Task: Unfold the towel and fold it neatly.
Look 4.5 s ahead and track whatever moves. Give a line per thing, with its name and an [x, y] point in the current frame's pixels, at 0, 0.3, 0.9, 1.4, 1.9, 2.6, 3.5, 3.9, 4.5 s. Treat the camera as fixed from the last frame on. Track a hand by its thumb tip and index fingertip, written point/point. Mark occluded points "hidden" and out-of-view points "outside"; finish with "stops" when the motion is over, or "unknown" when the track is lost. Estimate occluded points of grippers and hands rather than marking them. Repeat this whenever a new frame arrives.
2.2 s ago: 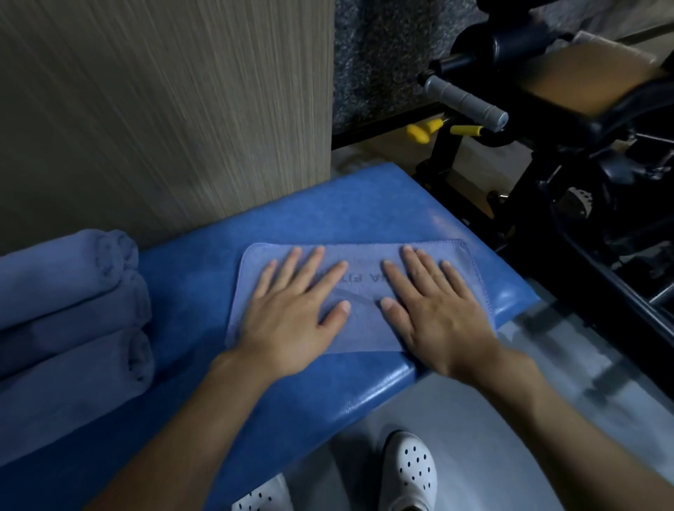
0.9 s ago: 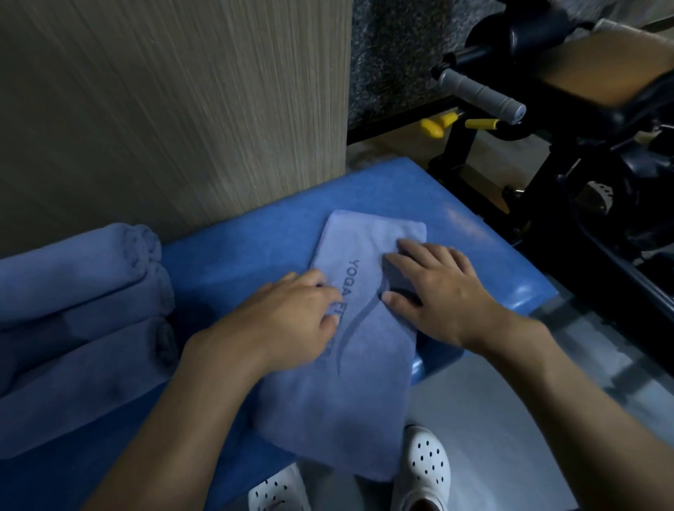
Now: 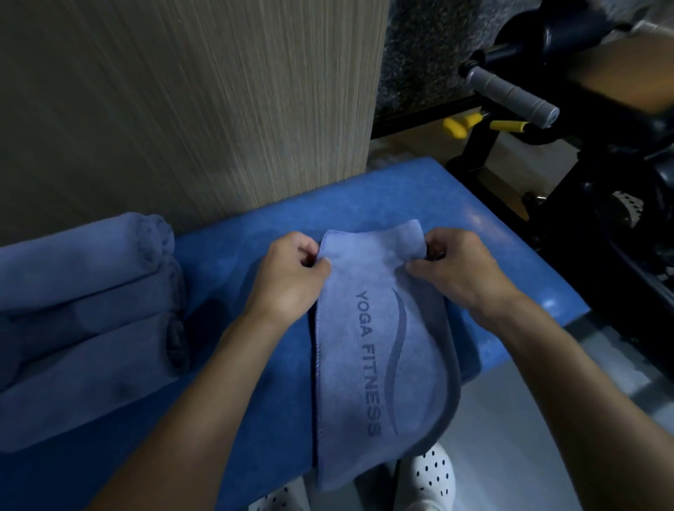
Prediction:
blue Yoga Fitness towel: [381, 348] [384, 349] [382, 348] [381, 349] [380, 361] [385, 353] [387, 329] [387, 335] [385, 293]
left hand: [324, 260]/[318, 256] [344, 269]/[323, 273] [336, 261]/[328, 253] [335, 268]/[338, 258] [322, 300]/[324, 300] [358, 308]/[344, 277] [370, 296]/[353, 285] [365, 324]/[355, 283] [370, 306]/[341, 279]
right hand: [409, 266]/[419, 268] [418, 262]/[423, 262] [424, 259]/[430, 252] [422, 267]/[430, 257] [437, 307]/[431, 306] [421, 300]/[430, 269] [415, 314]/[433, 279] [423, 312]/[423, 274] [414, 317]/[429, 275]

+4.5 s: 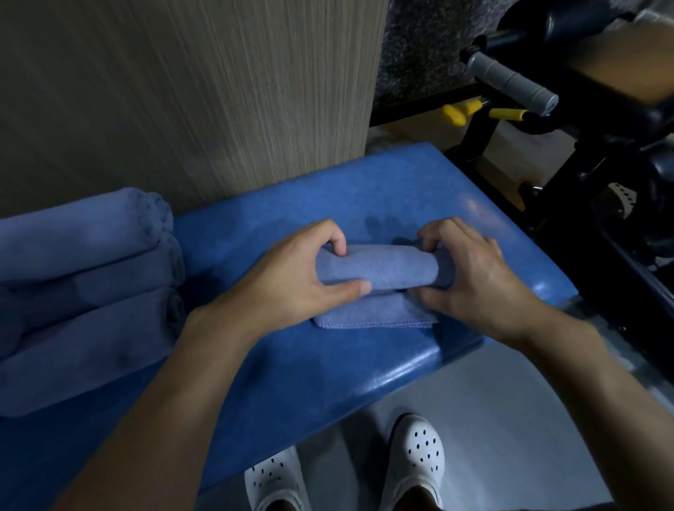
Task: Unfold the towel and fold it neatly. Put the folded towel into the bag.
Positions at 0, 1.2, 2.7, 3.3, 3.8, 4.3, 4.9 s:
blue Yoga Fitness towel: [381, 276] [192, 292] [35, 315] outside stops
left hand: [366, 283]/[339, 257] [151, 287]/[97, 249] outside outside outside unknown
right hand: [409, 295]/[424, 255] [224, 276]/[265, 249] [73, 308]/[96, 259] outside outside outside unknown

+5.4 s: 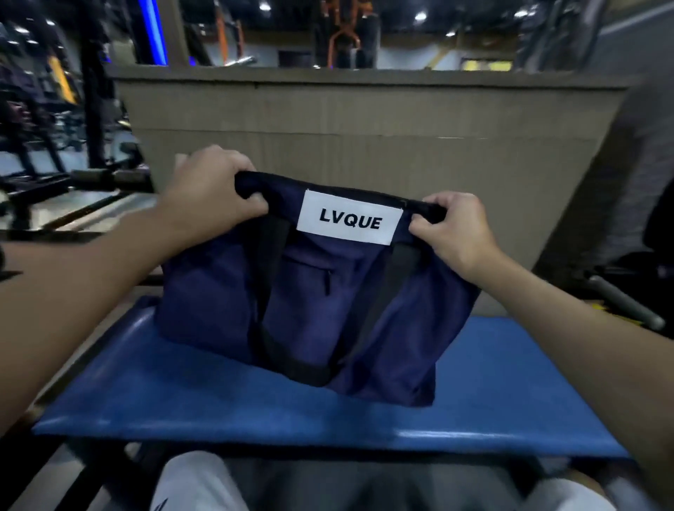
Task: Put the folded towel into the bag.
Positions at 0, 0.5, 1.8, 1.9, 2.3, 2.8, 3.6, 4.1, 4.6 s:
blue Yoga Fitness towel: [369, 330] [369, 330] [369, 330] [369, 330] [369, 330] [369, 330] [336, 329] [392, 288] [484, 306]
navy LVQUE duffel bag: [321, 290] [572, 305] [474, 371] [467, 370] [467, 367] stops
left hand: [266, 197]/[258, 190] [521, 232]/[514, 231] [408, 342]/[409, 305] [401, 341]/[401, 306] [401, 331]/[403, 299] [335, 325]/[331, 318] [342, 340]/[338, 320] [394, 306]/[382, 293] [455, 307]/[454, 298]
right hand: [416, 218]/[415, 221] [656, 245]/[660, 238] [528, 356]/[545, 338] [521, 354]/[537, 338] [511, 346]/[526, 329] [356, 325]/[353, 319] [336, 341]/[342, 318] [402, 290]/[435, 262] [488, 298]/[507, 283]

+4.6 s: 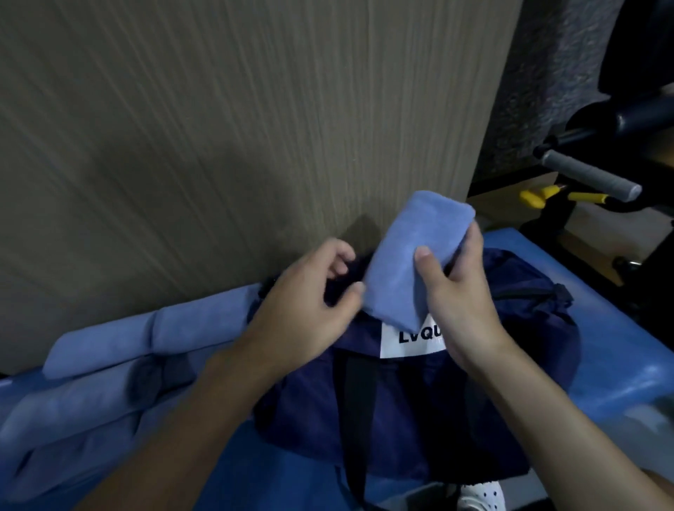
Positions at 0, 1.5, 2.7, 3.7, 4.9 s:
blue Yoga Fitness towel: [415, 259] [396, 307] [314, 302] [300, 316] hidden
navy LVQUE duffel bag: [421, 369] [424, 370] [418, 359] [422, 367] [404, 358]
rolled blue towel: [82, 402] [82, 402] [82, 402] [82, 402] [115, 398]
left hand: [362, 288]/[358, 270] [334, 327]/[342, 231] [307, 337]/[310, 239] [291, 348]/[296, 267] [77, 432]/[61, 395]
right hand: [417, 249]/[444, 210] [392, 278]/[393, 251] [303, 344]/[314, 301] [299, 337]/[310, 304] [88, 412]/[118, 380]

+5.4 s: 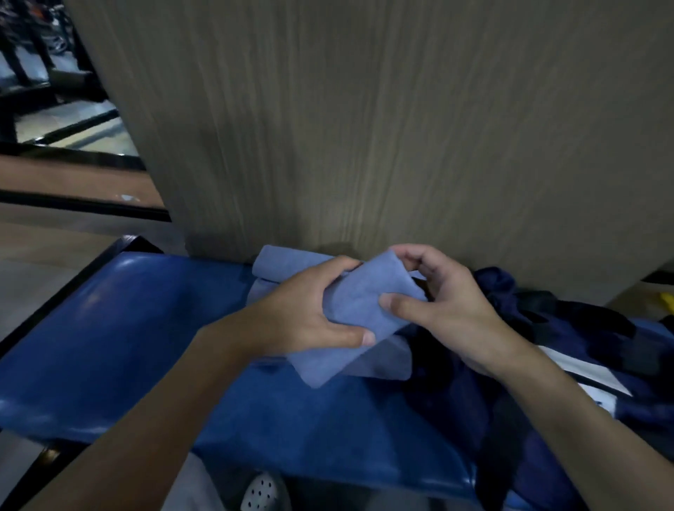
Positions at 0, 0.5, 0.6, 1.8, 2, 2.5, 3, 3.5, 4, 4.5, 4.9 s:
navy LVQUE duffel bag: [558, 395] [558, 395] [558, 395] [595, 411] [591, 404] [589, 411] [594, 417] [598, 419] [602, 417] [606, 427] [606, 427]
rolled blue towel: [353, 314] [594, 339] [625, 353] [541, 334] [531, 316] [494, 327] [489, 327] [487, 331] [491, 325] stops
left hand: [377, 335]/[375, 279] [607, 339]/[594, 293] [584, 340]/[587, 321] [517, 347]/[555, 240] [511, 344]/[546, 240] [499, 340]/[542, 249] [498, 346]/[547, 260] [496, 357]/[541, 273] [493, 347]/[516, 288] [300, 346]/[301, 333] [250, 346]/[265, 321]
right hand: [382, 302]/[384, 259] [628, 321]/[634, 289] [666, 331]/outside [562, 321]/[579, 295] [546, 305]/[576, 292] [492, 336]/[504, 312] [484, 359]/[509, 319] [479, 360]/[488, 319] [505, 346]/[501, 353] [335, 353]/[334, 355] [282, 334]/[287, 308]

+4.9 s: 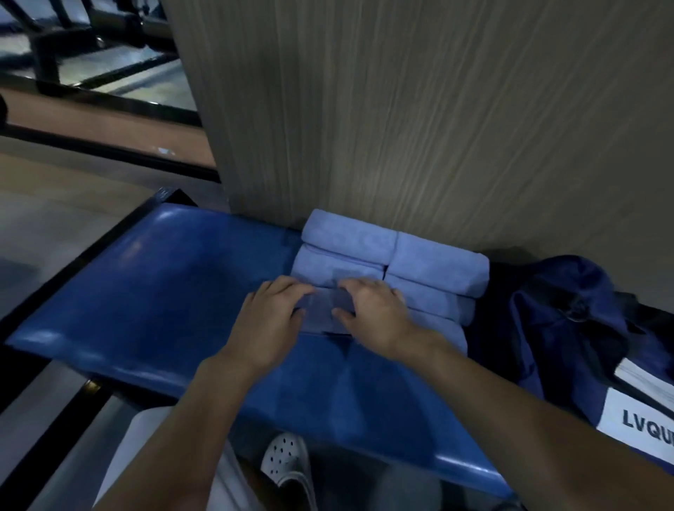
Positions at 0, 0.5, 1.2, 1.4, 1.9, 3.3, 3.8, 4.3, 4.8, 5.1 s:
navy LVQUE duffel bag: [595, 374] [595, 374] [595, 374] [595, 374] [595, 374] outside outside outside outside outside
rolled blue towel: [319, 310] [313, 312] [504, 277] [658, 314] outside [666, 347] [649, 364] [647, 361] [651, 368] outside
left hand: [298, 312]/[314, 288] [305, 327]/[306, 286] [509, 289]/[487, 257] [668, 328]/[629, 278] outside/[641, 391] [596, 327]/outside [602, 333]/outside [600, 336]/outside [600, 353]/[661, 270] [598, 342]/[631, 290]
right hand: [332, 304]/[337, 277] [321, 324]/[330, 292] [526, 263]/[538, 209] [648, 302]/[664, 256] outside [663, 341]/outside [625, 364]/[656, 330] [607, 366]/[639, 337] [606, 389]/[624, 351] [605, 381]/[598, 354]

